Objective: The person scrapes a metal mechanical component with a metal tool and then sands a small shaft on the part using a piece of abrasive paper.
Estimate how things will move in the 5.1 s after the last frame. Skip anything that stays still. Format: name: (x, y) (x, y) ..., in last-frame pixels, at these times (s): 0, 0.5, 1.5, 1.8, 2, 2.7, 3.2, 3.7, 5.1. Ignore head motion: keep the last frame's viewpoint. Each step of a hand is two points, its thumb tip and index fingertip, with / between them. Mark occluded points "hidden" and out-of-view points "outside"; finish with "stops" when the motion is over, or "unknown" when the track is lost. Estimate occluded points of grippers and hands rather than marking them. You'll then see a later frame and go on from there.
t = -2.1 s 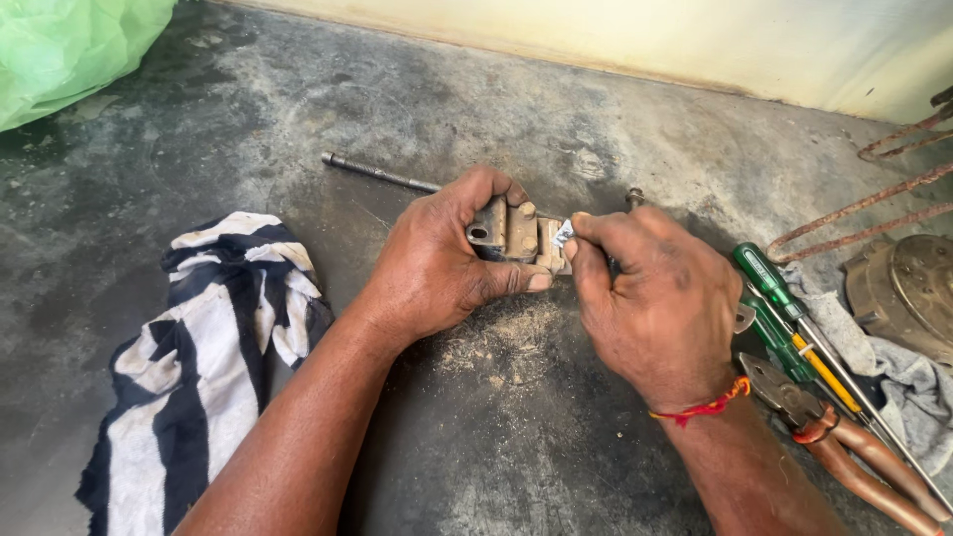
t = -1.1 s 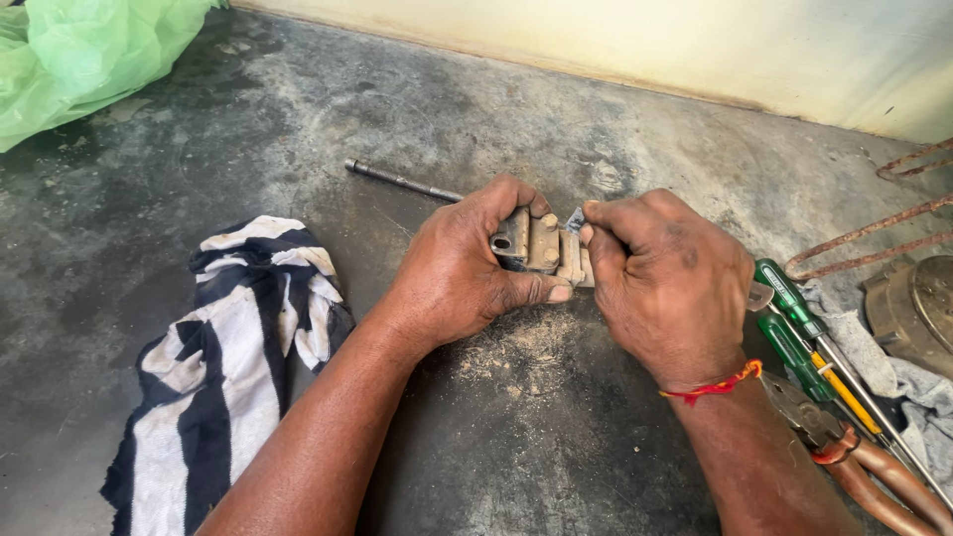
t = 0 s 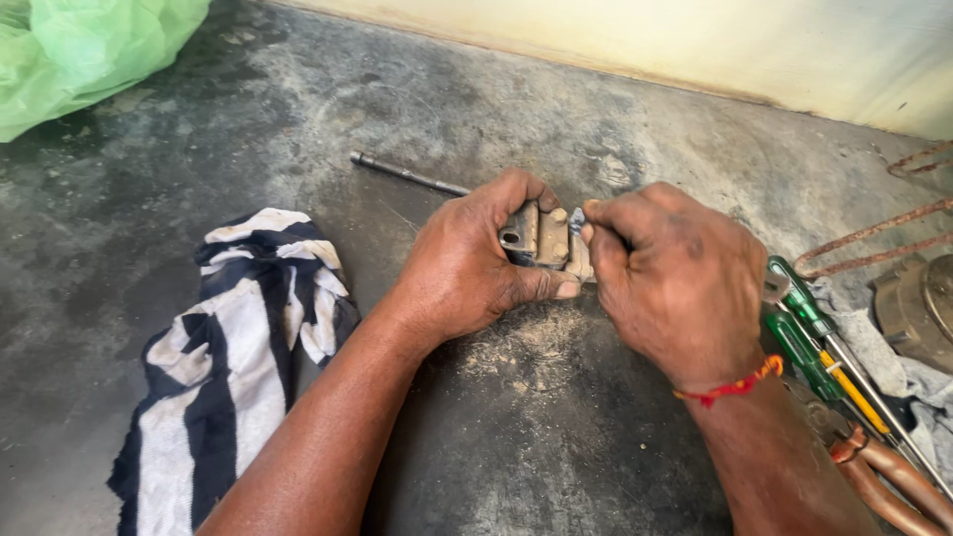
flat metal scraper blade: (578, 220) (578, 243) (577, 218) (576, 213) (589, 220) (583, 222) (607, 231) (598, 306) (591, 223)
right hand: (591, 224)/(593, 220) (600, 244)/(603, 246) (593, 223)/(594, 217) (597, 219)/(600, 211) (607, 230)/(610, 215) (600, 232)/(602, 224) (616, 235)/(624, 217) (589, 331)/(586, 260) (604, 234)/(606, 211)

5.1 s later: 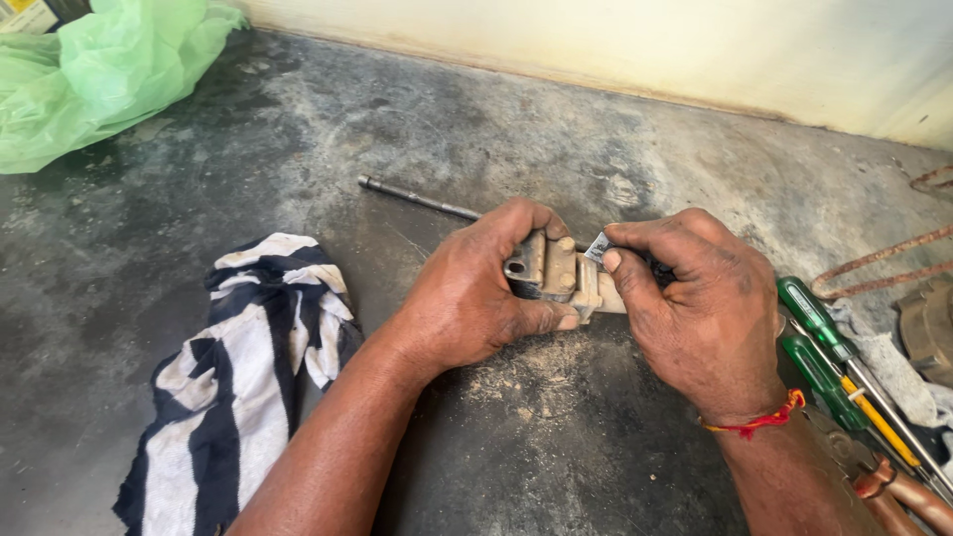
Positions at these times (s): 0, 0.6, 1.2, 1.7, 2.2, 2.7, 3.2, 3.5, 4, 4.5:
flat metal scraper blade: (599, 249) (597, 272) (634, 265) (613, 292) (612, 304) (605, 303) (602, 306) (635, 314) (607, 323) (613, 307)
left hand: (580, 330)/(562, 238) (585, 328)/(560, 243) (586, 314)/(546, 239) (588, 324)/(544, 249) (589, 326)/(554, 244) stops
right hand: (612, 259)/(614, 236) (617, 286)/(623, 272) (637, 281)/(640, 261) (616, 305)/(627, 269) (614, 326)/(621, 278) (607, 316)/(607, 284) (603, 321)/(603, 283) (624, 276)/(627, 234) (613, 329)/(610, 282) (617, 314)/(613, 264)

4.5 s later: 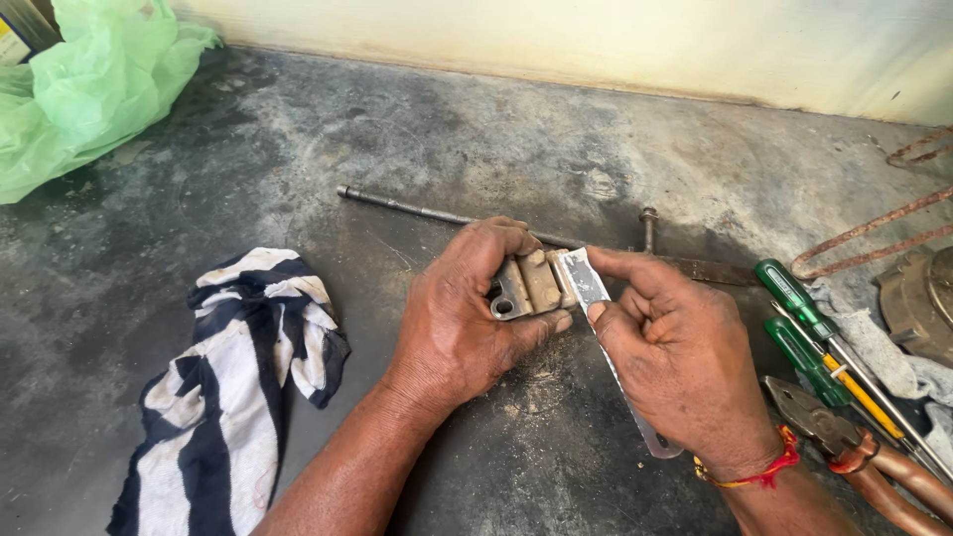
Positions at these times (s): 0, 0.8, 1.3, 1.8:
flat metal scraper blade: (593, 301) (588, 290) (571, 291) (627, 307)
right hand: (596, 307)/(590, 258) (599, 305)/(596, 259) (580, 299)/(575, 249) (625, 291)/(632, 239)

